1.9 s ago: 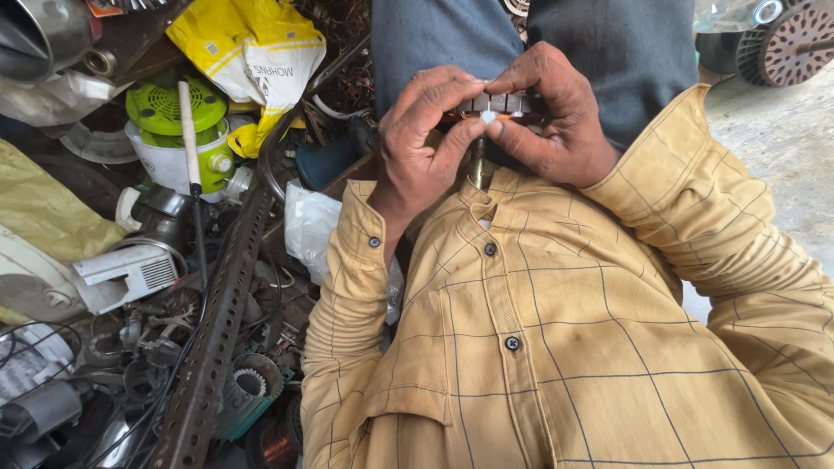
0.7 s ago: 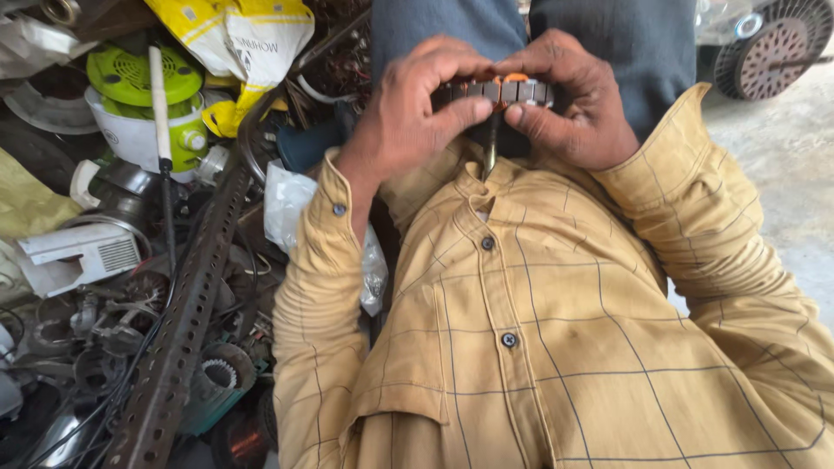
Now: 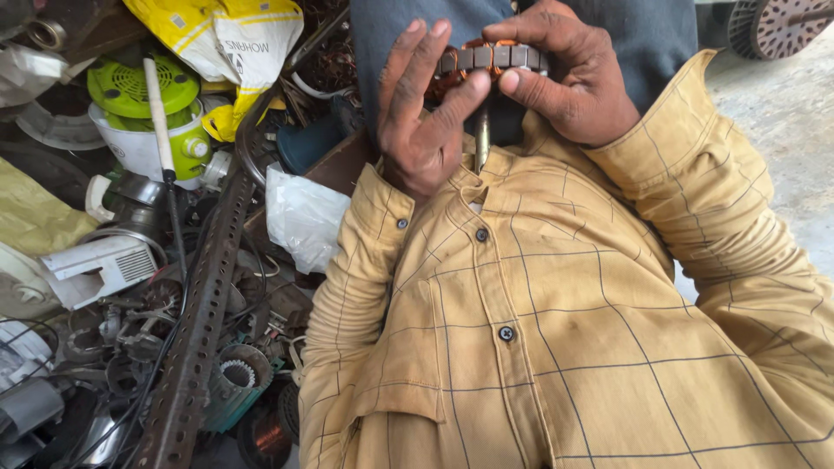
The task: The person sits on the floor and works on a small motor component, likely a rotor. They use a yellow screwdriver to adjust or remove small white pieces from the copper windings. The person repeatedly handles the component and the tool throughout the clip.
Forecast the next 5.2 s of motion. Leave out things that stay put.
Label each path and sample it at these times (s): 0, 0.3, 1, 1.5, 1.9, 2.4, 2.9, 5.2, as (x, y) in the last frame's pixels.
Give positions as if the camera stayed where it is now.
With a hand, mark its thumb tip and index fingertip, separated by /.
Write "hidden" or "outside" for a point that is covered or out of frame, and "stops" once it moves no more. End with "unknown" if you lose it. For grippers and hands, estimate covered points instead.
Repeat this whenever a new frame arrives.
copper-wound motor stator with shaft: (490, 61) (493, 57) (493, 58) (448, 92) (445, 95) (456, 97) (433, 85) (381, 94)
left hand: (454, 88)/(482, 76) (459, 76)/(475, 61) (457, 84)/(470, 69) outside outside outside (360, 24)/outside unknown
right hand: (507, 83)/(498, 40) (507, 78)/(502, 39) (501, 85)/(503, 44) (475, 114)/(466, 65) (471, 108)/(452, 63) (469, 108)/(453, 73) (448, 97)/(435, 59) (400, 105)/(388, 51)

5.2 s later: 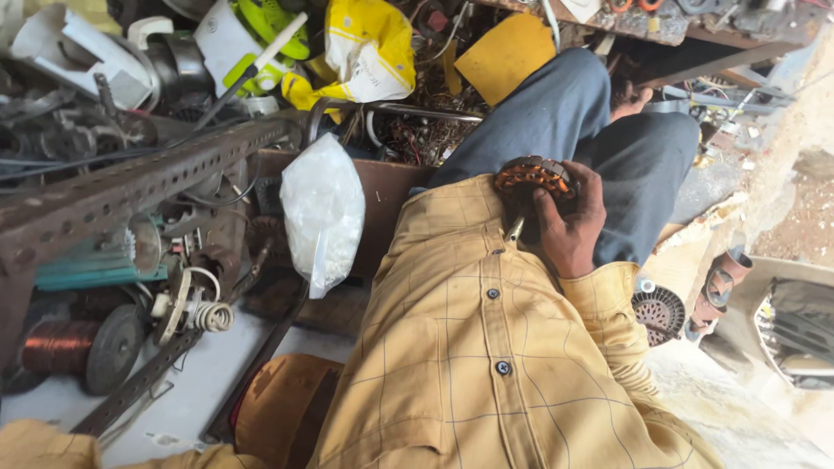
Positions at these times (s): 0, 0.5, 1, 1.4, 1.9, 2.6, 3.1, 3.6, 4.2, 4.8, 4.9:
small white insulation piece: hidden hidden hidden hidden hidden (577, 161) (588, 156) (581, 152) (574, 144) (545, 158) (553, 161)
right hand: (541, 190)/(565, 164) (537, 191)/(561, 166) (539, 188)/(562, 162) (540, 186)/(566, 157) (547, 191)/(570, 163) (565, 170)/(576, 159) (585, 165)/(581, 158) (579, 162)/(582, 158) (517, 191)/(537, 169) (549, 195)/(557, 170) (550, 194)/(558, 171)

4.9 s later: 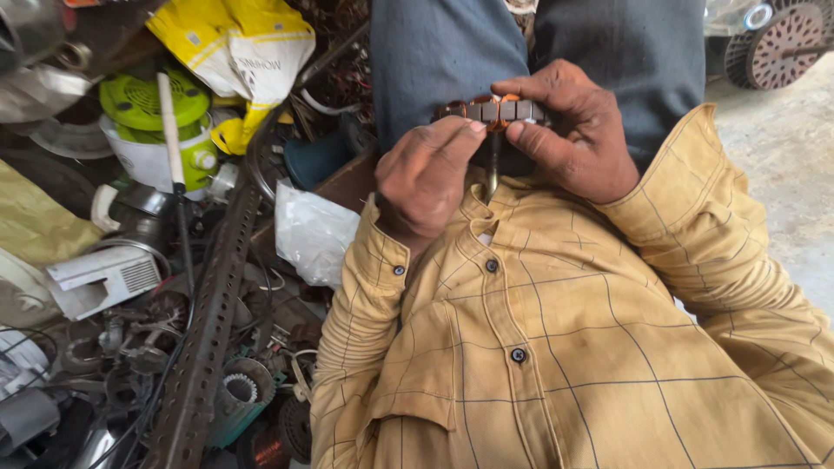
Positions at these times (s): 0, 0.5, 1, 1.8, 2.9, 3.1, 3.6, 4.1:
copper-wound motor stator with shaft: (493, 113) (492, 109) (494, 110) (497, 112) (497, 109) (496, 97) (477, 105) (478, 125)
left hand: (470, 140)/(474, 127) (485, 142)/(483, 125) (481, 152)/(492, 126) (497, 139)/(497, 110) (482, 140)/(490, 121) (479, 131)/(487, 111) (429, 123)/(431, 87) (452, 141)/(452, 111)
right hand: (514, 135)/(504, 95) (515, 127)/(505, 88) (511, 130)/(503, 93) (508, 132)/(509, 103) (495, 128)/(494, 88) (489, 117)/(487, 75) (490, 129)/(492, 82) (496, 144)/(485, 115)

